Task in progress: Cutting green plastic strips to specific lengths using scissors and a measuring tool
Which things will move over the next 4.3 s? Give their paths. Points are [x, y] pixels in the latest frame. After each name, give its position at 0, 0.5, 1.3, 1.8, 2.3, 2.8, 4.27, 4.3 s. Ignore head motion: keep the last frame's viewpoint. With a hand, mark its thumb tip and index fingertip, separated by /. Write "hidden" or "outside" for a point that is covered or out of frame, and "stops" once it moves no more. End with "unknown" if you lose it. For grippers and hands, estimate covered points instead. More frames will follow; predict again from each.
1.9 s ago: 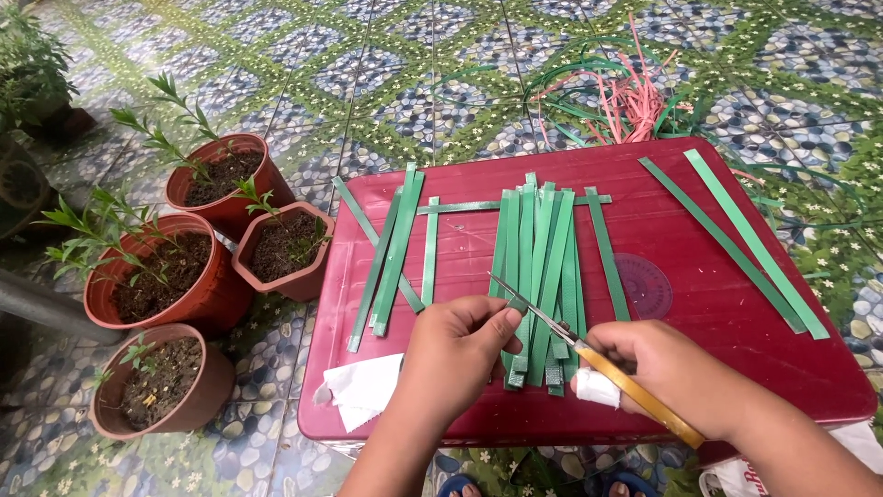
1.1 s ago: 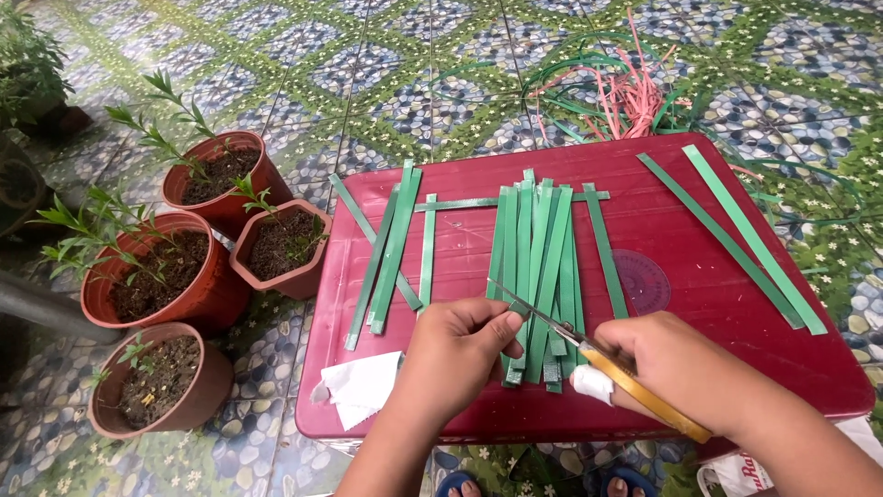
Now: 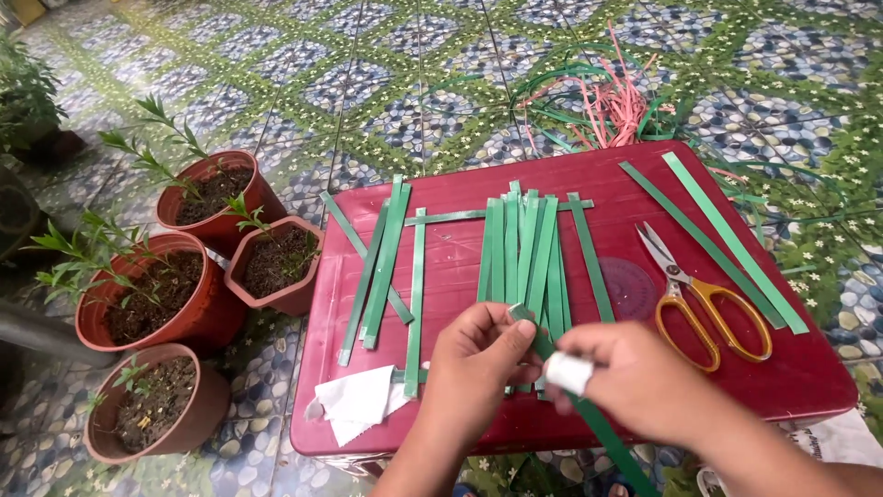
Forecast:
yellow-handled scissors: [688, 289] [688, 289] [688, 289] [688, 289] [688, 289] [688, 289] [676, 267] [669, 261]
green plastic strip: [590, 411] [540, 345] [665, 436] [551, 322] [679, 446] [587, 391] [506, 312] [503, 313]
left hand: [529, 328]/[526, 332] [478, 298]/[491, 323] [503, 296]/[503, 282] [518, 302]/[518, 302] [486, 297]/[505, 296] [525, 318]/[521, 304] [497, 318]/[511, 335] [495, 320]/[508, 337]
right hand: [550, 381]/[547, 395] [582, 376]/[555, 390] [571, 351]/[556, 371] [584, 357]/[576, 369] [597, 358]/[564, 370] [563, 360]/[543, 376] [699, 290]/[694, 296] [700, 284]/[679, 285]

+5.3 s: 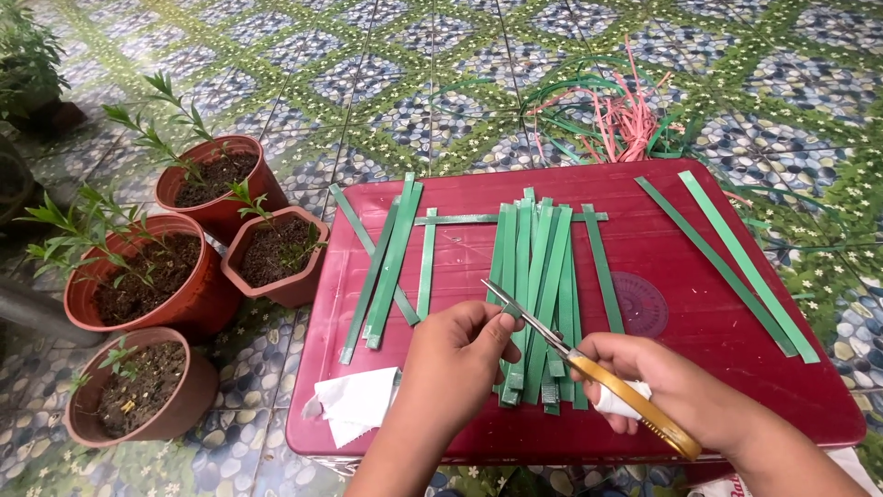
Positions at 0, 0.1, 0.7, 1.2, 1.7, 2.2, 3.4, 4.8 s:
yellow-handled scissors: [579, 360] [581, 360] [579, 361] [579, 361] [582, 363] [581, 359] [715, 290] [715, 290]
green plastic strip: [512, 311] [513, 311] [513, 312] [511, 314] [511, 316] [522, 321] [557, 414] [494, 371]
left hand: [508, 317]/[517, 335] [508, 317]/[517, 338] [506, 319]/[520, 334] [505, 320]/[519, 335] [507, 322]/[519, 339] [519, 328]/[528, 344] [533, 321]/[529, 318] [458, 284]/[486, 294]
right hand: [582, 393]/[581, 390] [584, 393]/[576, 386] [585, 399]/[578, 387] [588, 395]/[579, 390] [599, 386]/[586, 393] [586, 390]/[591, 389] [586, 377]/[556, 365] [669, 322]/[660, 302]

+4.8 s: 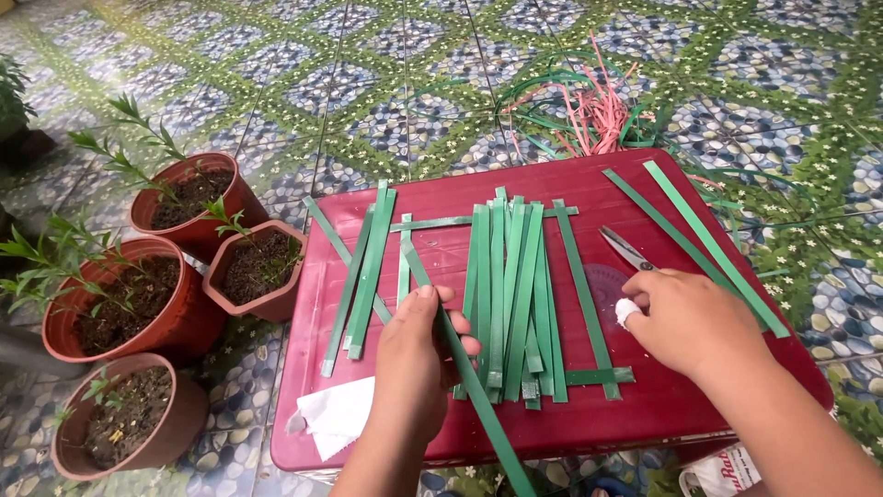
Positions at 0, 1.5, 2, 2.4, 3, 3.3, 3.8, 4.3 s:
green plastic strip: [466, 373] [465, 344] [520, 298] [553, 270] [509, 248] [511, 243] [483, 243] [381, 323]
clear plastic protractor: [607, 293] [498, 394] [528, 335] [564, 297] [541, 328] [543, 334] [563, 325] [613, 309]
left hand: [425, 289]/[454, 297] [444, 305]/[453, 273] [489, 314]/[517, 312] [556, 364]/[550, 354] [516, 333]/[514, 322] [516, 334]/[514, 320] [516, 334]/[498, 304] [492, 316]/[472, 311]
right hand: [635, 310]/[628, 291] [509, 396]/[487, 400] [550, 331]/[525, 327] [581, 301]/[565, 288] [556, 328]/[538, 303] [537, 334]/[530, 306] [564, 317]/[551, 311] [613, 309]/[616, 276]

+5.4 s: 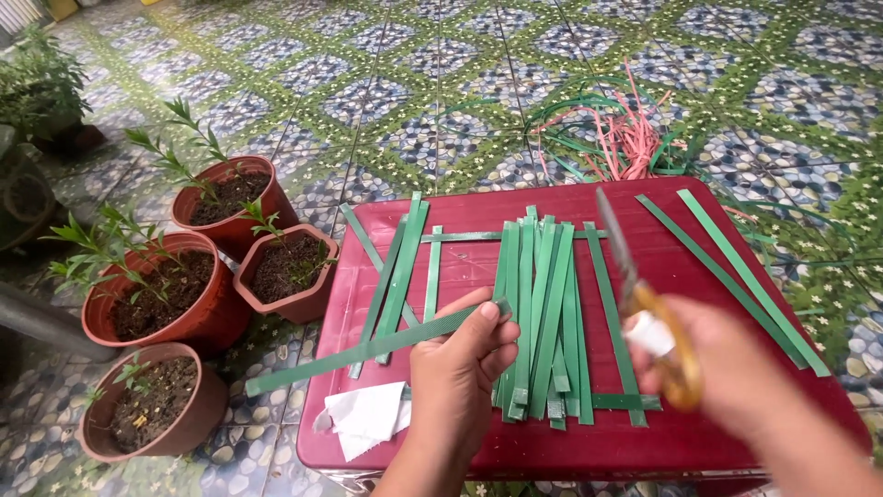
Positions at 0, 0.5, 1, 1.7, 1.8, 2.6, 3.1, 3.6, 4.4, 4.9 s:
yellow-handled scissors: [640, 294] [553, 377] [559, 367] [560, 365] [561, 365] [562, 367] [564, 370] [589, 355] [564, 378] [563, 377]
green plastic strip: [378, 347] [378, 355] [385, 357] [390, 356] [390, 355] [393, 359] [393, 360] [401, 353] [406, 352] [411, 352]
left hand: [494, 309]/[489, 292] [494, 310]/[492, 293] [497, 311]/[494, 296] [502, 312]/[503, 300] stops
right hand: [641, 321]/[622, 327] [522, 416]/[561, 397] [524, 406]/[563, 395] [525, 403]/[565, 393] [525, 404]/[570, 394] [525, 404]/[575, 400] [537, 394]/[592, 393] [579, 410]/[574, 378] [540, 416]/[581, 406] [558, 431]/[585, 409]

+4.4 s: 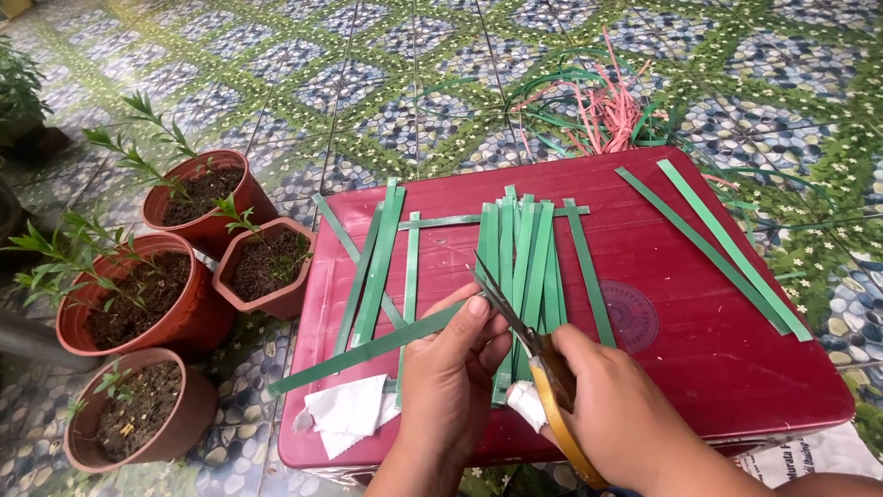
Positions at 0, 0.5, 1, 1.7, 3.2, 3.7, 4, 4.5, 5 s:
yellow-handled scissors: [538, 364] [537, 364] [538, 364] [592, 315] [688, 296] stops
green plastic strip: [379, 347] [385, 346] [380, 347] [384, 343] [397, 330] [389, 319] [396, 316] [383, 268] [473, 263]
left hand: [481, 301]/[477, 287] [478, 302]/[477, 287] [480, 304]/[478, 288] [492, 308]/[491, 294] [548, 335]/[545, 340] [523, 323]/[524, 330] [536, 330]/[539, 338] [514, 342]/[504, 342] [502, 327]/[518, 321]
right hand: [521, 402]/[563, 389] [540, 415]/[567, 392] [534, 409]/[568, 390] [592, 363]/[589, 328] [573, 347]/[556, 349] [578, 349]/[554, 338] [554, 360]/[544, 359] [639, 306]/[633, 297] [619, 322]/[637, 278]

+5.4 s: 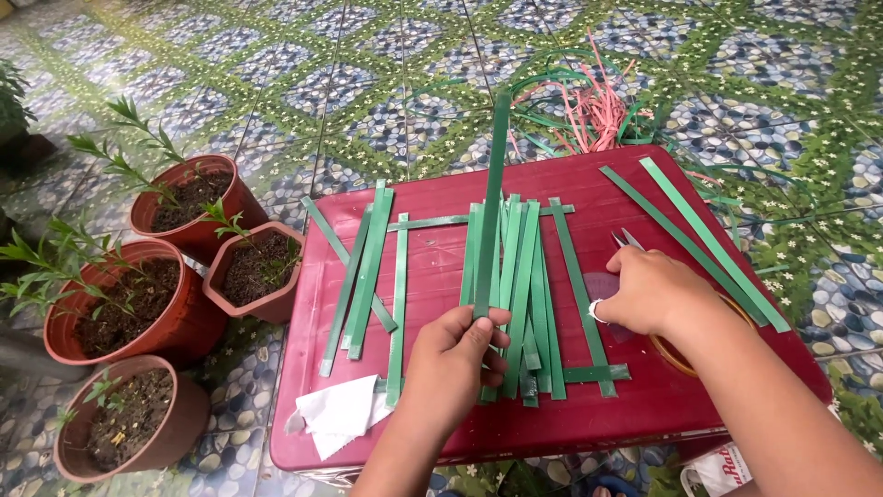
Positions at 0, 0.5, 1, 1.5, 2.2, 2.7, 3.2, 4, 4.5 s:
green plastic strip: [491, 221] [506, 237] [512, 229] [518, 232] [477, 225] [513, 227] [517, 227] [521, 230] [522, 239]
clear plastic protractor: [606, 297] [576, 295] [545, 314] [533, 325] [536, 399] [550, 326] [545, 329] stops
left hand: [483, 320]/[508, 320] [507, 327]/[497, 308] [517, 336]/[529, 319] [512, 335]/[517, 311] [492, 322]/[490, 305] [519, 332]/[517, 321] [521, 338]/[519, 323] stops
right hand: [599, 308]/[612, 269] [591, 278]/[582, 271] [544, 334]/[533, 305] [532, 338]/[526, 314] [544, 386]/[542, 389] [540, 328]/[532, 317] [534, 332]/[525, 324] [534, 336]/[528, 331] [539, 339]/[531, 331]

